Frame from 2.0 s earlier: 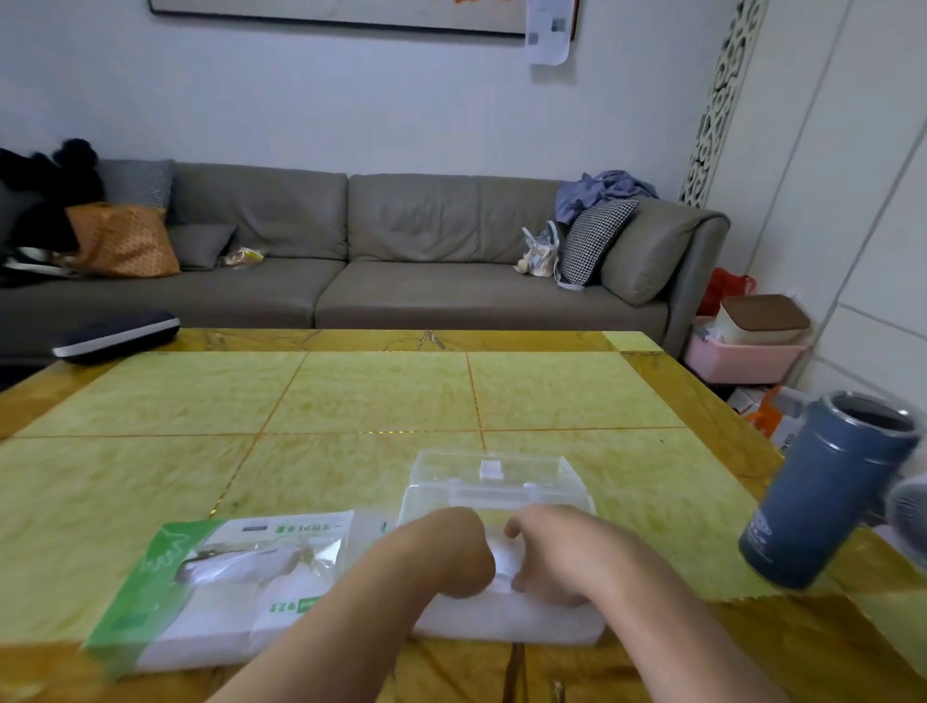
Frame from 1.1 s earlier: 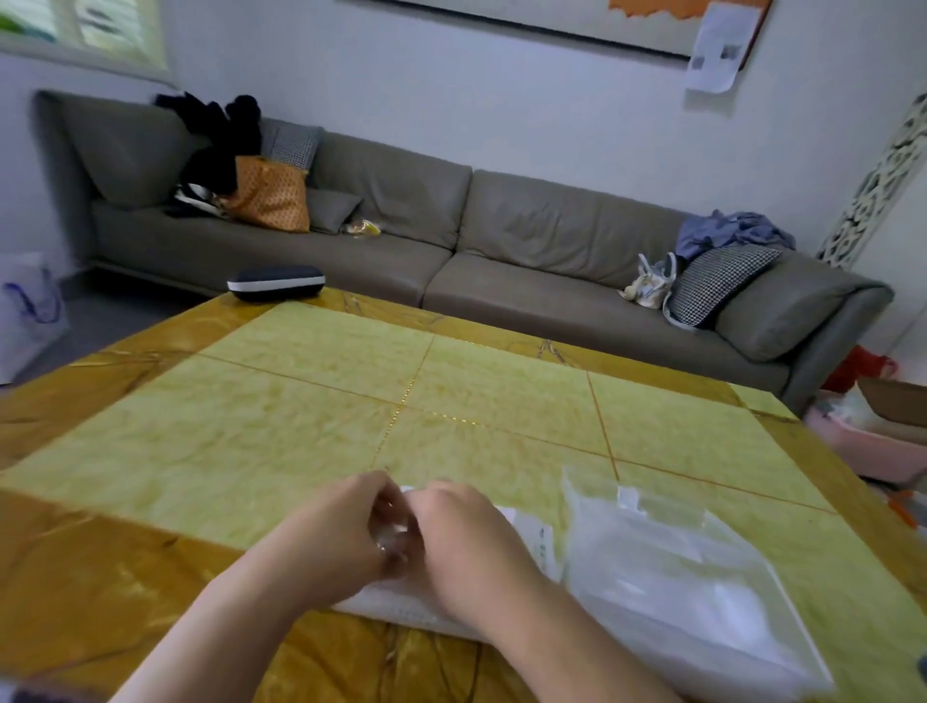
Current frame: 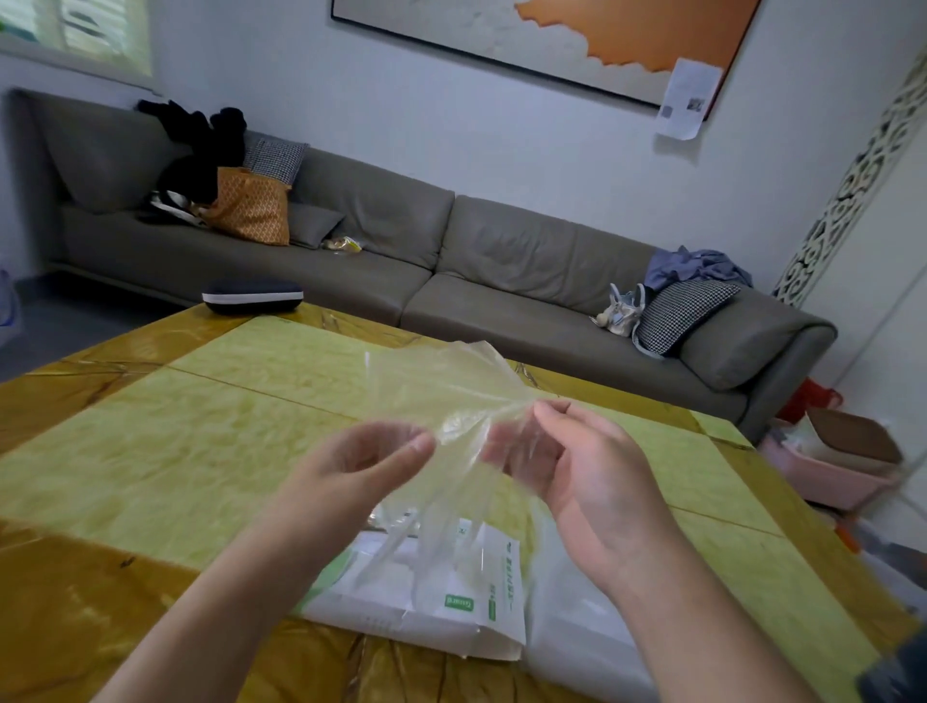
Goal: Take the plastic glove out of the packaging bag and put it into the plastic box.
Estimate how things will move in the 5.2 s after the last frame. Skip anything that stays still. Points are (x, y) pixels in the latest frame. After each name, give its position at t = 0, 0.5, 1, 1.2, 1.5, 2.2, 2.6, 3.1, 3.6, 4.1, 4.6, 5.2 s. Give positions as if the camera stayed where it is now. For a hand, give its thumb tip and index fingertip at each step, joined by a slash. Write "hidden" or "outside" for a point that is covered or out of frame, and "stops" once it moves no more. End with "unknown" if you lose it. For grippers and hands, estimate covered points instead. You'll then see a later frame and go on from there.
green and white glove packaging bag: (406, 587) (406, 587) (406, 587) (406, 587) (406, 587) (406, 587) (406, 587) (406, 587) (406, 587) (423, 576) (385, 592) (407, 568)
clear plastic glove: (452, 442) (557, 557) (653, 582) (653, 588) (669, 598) (655, 627) (634, 629) (629, 627) (641, 628) hidden hidden hidden
clear plastic glove: hidden hidden hidden hidden hidden hidden hidden hidden hidden hidden (392, 551) (454, 466)
left hand: (436, 451)/(438, 444) (538, 524)/(530, 539) (649, 598)/(632, 564) (641, 626)/(629, 586) (651, 650)/(643, 587) (637, 663)/(628, 607) (601, 632)/(595, 597) (593, 618)/(591, 578) (607, 559)/(636, 529) (406, 555)/(417, 521) (381, 576)/(390, 517) (381, 431)/(424, 446)
right hand: (536, 409)/(519, 415) (543, 532)/(546, 476) (678, 573)/(685, 596) (685, 572)/(698, 591) (737, 613)/(726, 595) (701, 628)/(695, 621) (657, 662)/(639, 609) (653, 656)/(646, 619) (731, 621)/(681, 582) (564, 545)/(525, 523) (416, 555)/(397, 558) (516, 440)/(498, 440)

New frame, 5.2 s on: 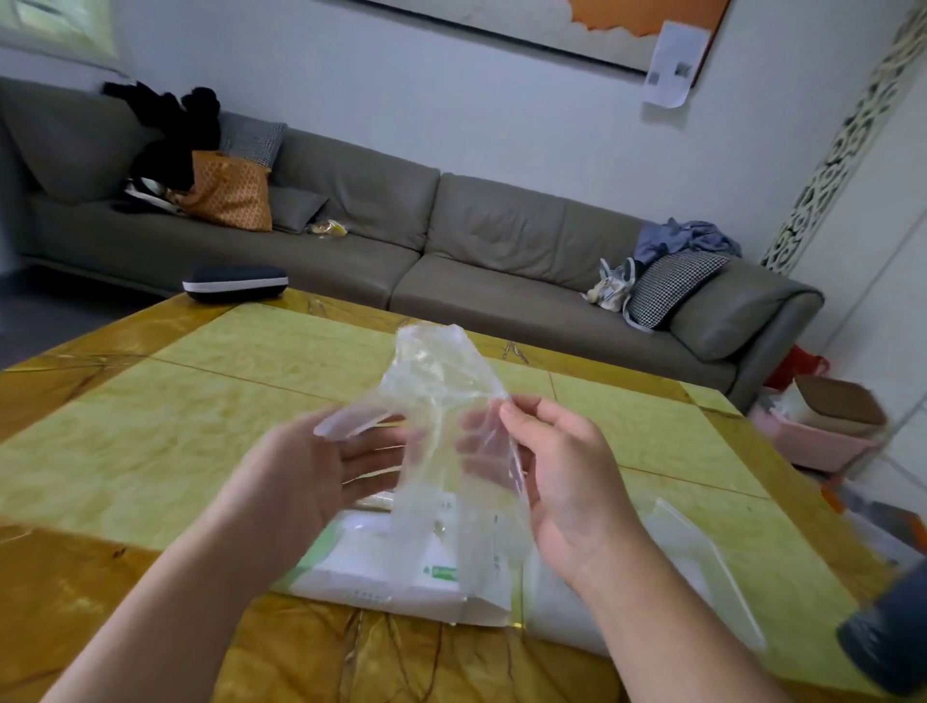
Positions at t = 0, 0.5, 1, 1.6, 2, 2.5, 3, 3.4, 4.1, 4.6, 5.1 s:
green and white glove packaging bag: (391, 558) (391, 558) (391, 558) (391, 558) (391, 558) (391, 558) (391, 558) (391, 558) (391, 558) (363, 565) (366, 570)
clear plastic glove: (442, 442) (481, 535) (647, 519) (663, 563) (630, 583) (632, 583) (629, 591) (635, 600) hidden hidden hidden
left hand: (366, 410)/(411, 424) (469, 508)/(485, 521) (665, 466)/(677, 449) (640, 590)/(629, 526) (597, 582)/(603, 558) (614, 576)/(642, 537) (595, 586)/(605, 570) (595, 574)/(605, 582) (425, 500)/(459, 467) (347, 547)/(356, 490) (347, 548)/(359, 491)
right hand: (503, 413)/(485, 414) (485, 491)/(511, 431) (705, 506)/(696, 534) (723, 552)/(737, 570) (695, 556)/(683, 533) (645, 630)/(643, 592) (648, 635)/(643, 592) (655, 620)/(676, 620) (629, 510)/(596, 494) (396, 523)/(374, 529) (369, 535)/(359, 531)

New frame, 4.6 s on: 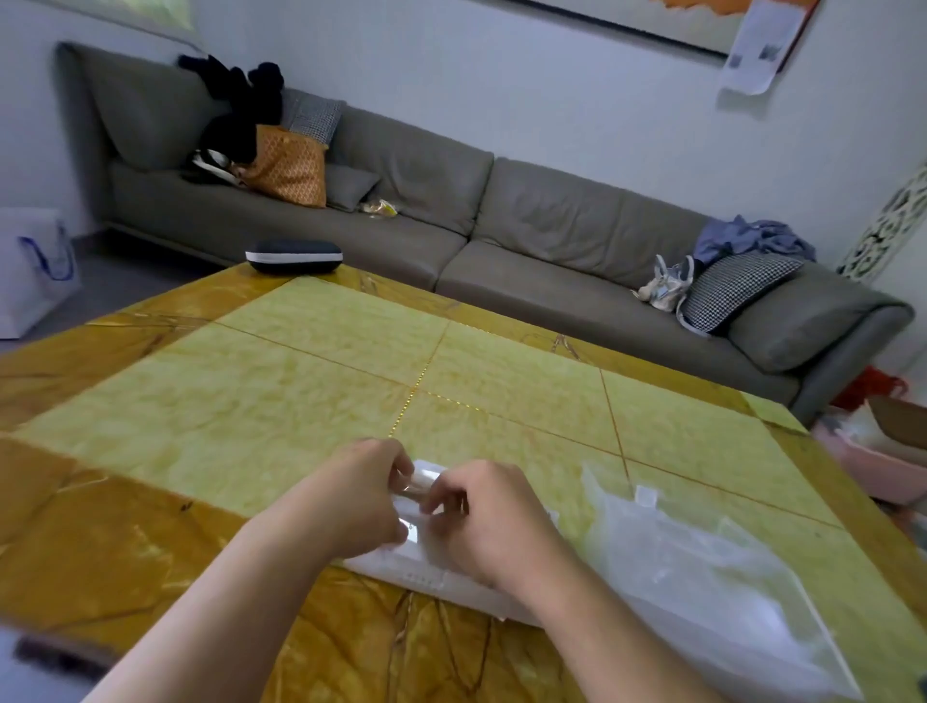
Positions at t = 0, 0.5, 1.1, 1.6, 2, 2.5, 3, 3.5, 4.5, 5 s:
green and white glove packaging bag: (417, 548) (420, 553) (425, 555) (431, 557) (447, 552) (479, 540) stops
clear plastic glove: hidden hidden (422, 510) (430, 499) (509, 425) (531, 452) (585, 496) (613, 565) (730, 579) (726, 604)
left hand: (399, 528)/(410, 472) (400, 529)/(413, 473) (400, 532)/(413, 471) (397, 535)/(410, 477) (409, 484)/(433, 459) (521, 399)/(519, 441) (604, 452)/(558, 470) (641, 578)/(599, 545) (730, 607)/(709, 557) (719, 641)/(678, 585)
right hand: (450, 509)/(427, 513) (424, 518)/(413, 513) (442, 511)/(441, 511) (445, 476)/(446, 485) (575, 356)/(555, 364) (634, 437)/(602, 455) (648, 512)/(632, 484) (657, 502)/(656, 515) (793, 570)/(808, 588) (839, 558)/(832, 536)

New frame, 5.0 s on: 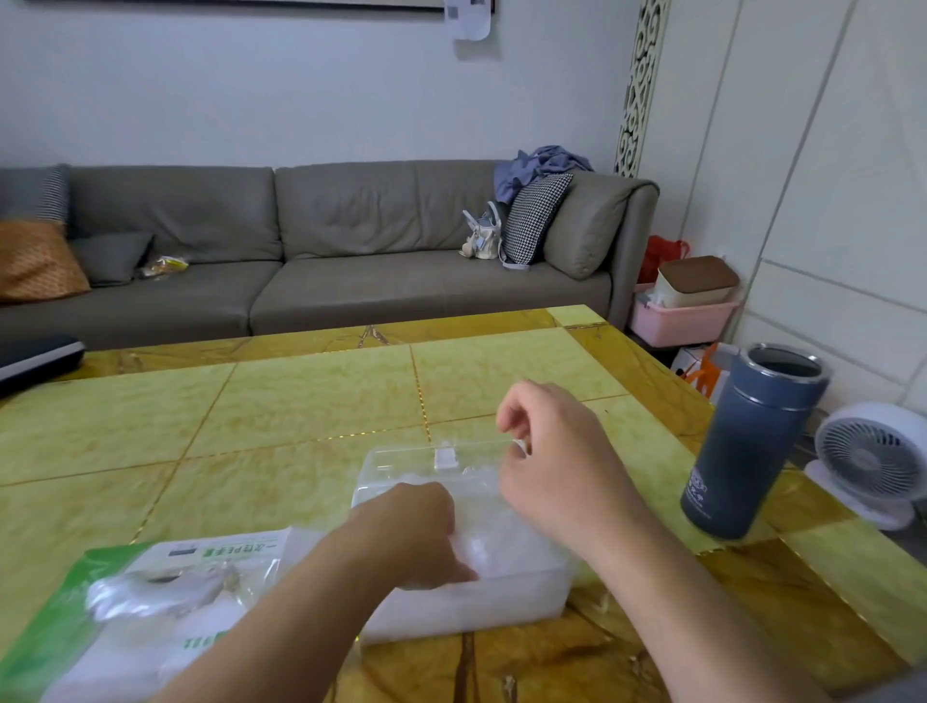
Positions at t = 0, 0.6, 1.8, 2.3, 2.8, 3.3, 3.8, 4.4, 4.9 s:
green and white glove packaging bag: (162, 612) (162, 612) (162, 612) (162, 612) (131, 661) (154, 627) stops
clear plastic glove: (481, 533) (454, 541) (465, 554) hidden hidden hidden hidden hidden hidden
clear plastic glove: hidden hidden hidden hidden (113, 610) (161, 500) (284, 593) (464, 502) (467, 544)
left hand: (474, 574)/(445, 537) (460, 584)/(449, 524) (410, 555)/(428, 541) (114, 571)/(136, 517) (103, 649)/(118, 583) (4, 469)/(103, 484) (253, 539)/(250, 560) (463, 525)/(456, 478) (476, 575)/(455, 523)
right hand: (523, 452)/(503, 438) (482, 573)/(473, 519) (480, 546)/(470, 507) (295, 518)/(234, 493) (125, 583)/(125, 593) (215, 433)/(200, 431) (307, 483)/(332, 477) (524, 465)/(538, 490) (503, 487)/(492, 465)

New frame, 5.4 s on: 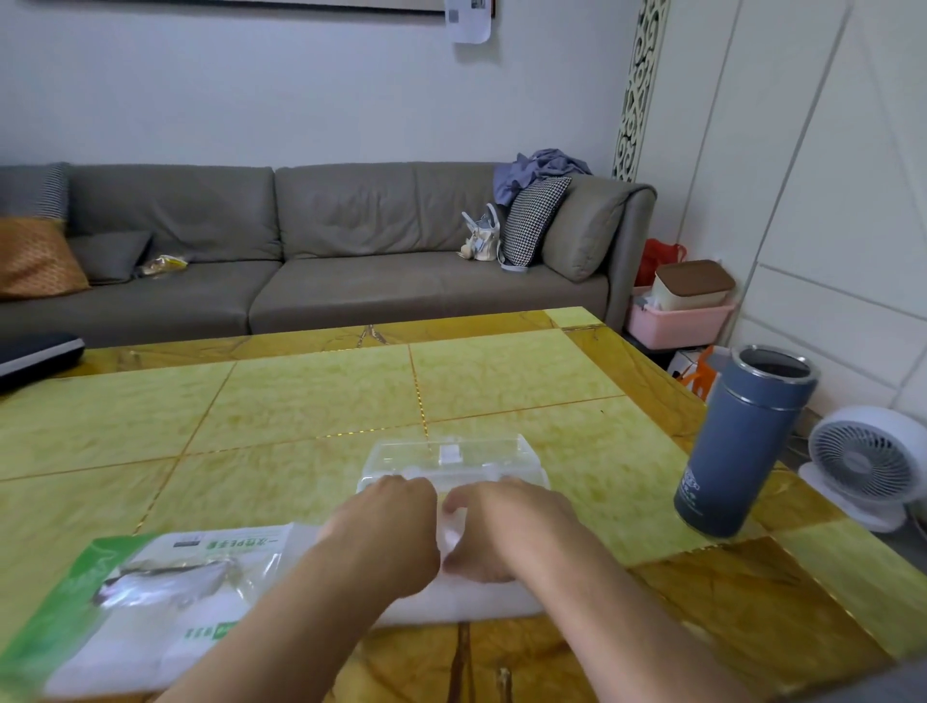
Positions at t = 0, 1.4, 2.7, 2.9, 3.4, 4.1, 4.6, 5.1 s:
green and white glove packaging bag: (167, 606) (167, 606) (151, 644) (153, 630) stops
clear plastic glove: hidden hidden (115, 545) (170, 485) (171, 543) (247, 554) (338, 537) (464, 495)
left hand: (424, 543)/(427, 504) (404, 526)/(422, 507) (144, 622)/(133, 593) (102, 573)/(137, 520) (143, 510)/(150, 520) (165, 541)/(196, 534) (212, 456)/(220, 432) (449, 522)/(445, 489)
right hand: (444, 551)/(432, 496) (474, 530)/(434, 487) (157, 498)/(146, 515) (236, 445)/(184, 449) (264, 488)/(233, 512) (284, 483)/(298, 501) (410, 433)/(412, 453) (511, 454)/(519, 474)

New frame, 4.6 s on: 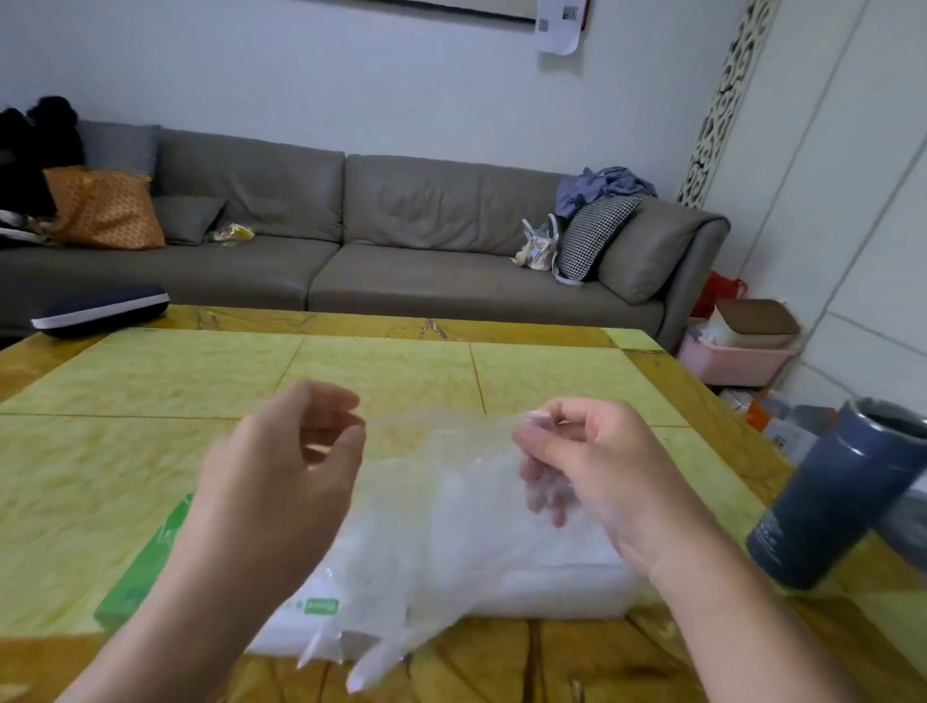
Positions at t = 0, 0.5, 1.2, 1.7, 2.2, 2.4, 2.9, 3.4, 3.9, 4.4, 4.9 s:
green and white glove packaging bag: (275, 594) (275, 594) (275, 594) (275, 594) (275, 594) (275, 594) (275, 594) (241, 600) (253, 608) (288, 605) (288, 605)
clear plastic glove: (449, 522) (552, 502) (539, 526) (529, 540) (530, 547) (536, 555) hidden hidden hidden hidden hidden
clear plastic glove: hidden hidden hidden hidden hidden hidden hidden hidden (247, 569) (289, 477) (314, 504)
left hand: (355, 425)/(363, 404) (540, 526)/(532, 493) (542, 561)/(530, 511) (512, 561)/(495, 531) (496, 542)/(497, 519) (500, 557)/(496, 524) (380, 461)/(425, 442) (217, 547)/(245, 544) (213, 570)/(244, 554) (213, 454)/(264, 466) (277, 474)/(292, 490)
right hand: (526, 434)/(527, 453) (600, 469)/(609, 491) (564, 547)/(586, 537) (548, 574)/(544, 514) (557, 567)/(547, 531) (583, 544)/(552, 526) (539, 492)/(507, 463) (280, 556)/(247, 523) (282, 552)/(272, 558) (372, 428)/(367, 417) (391, 452)/(392, 465)

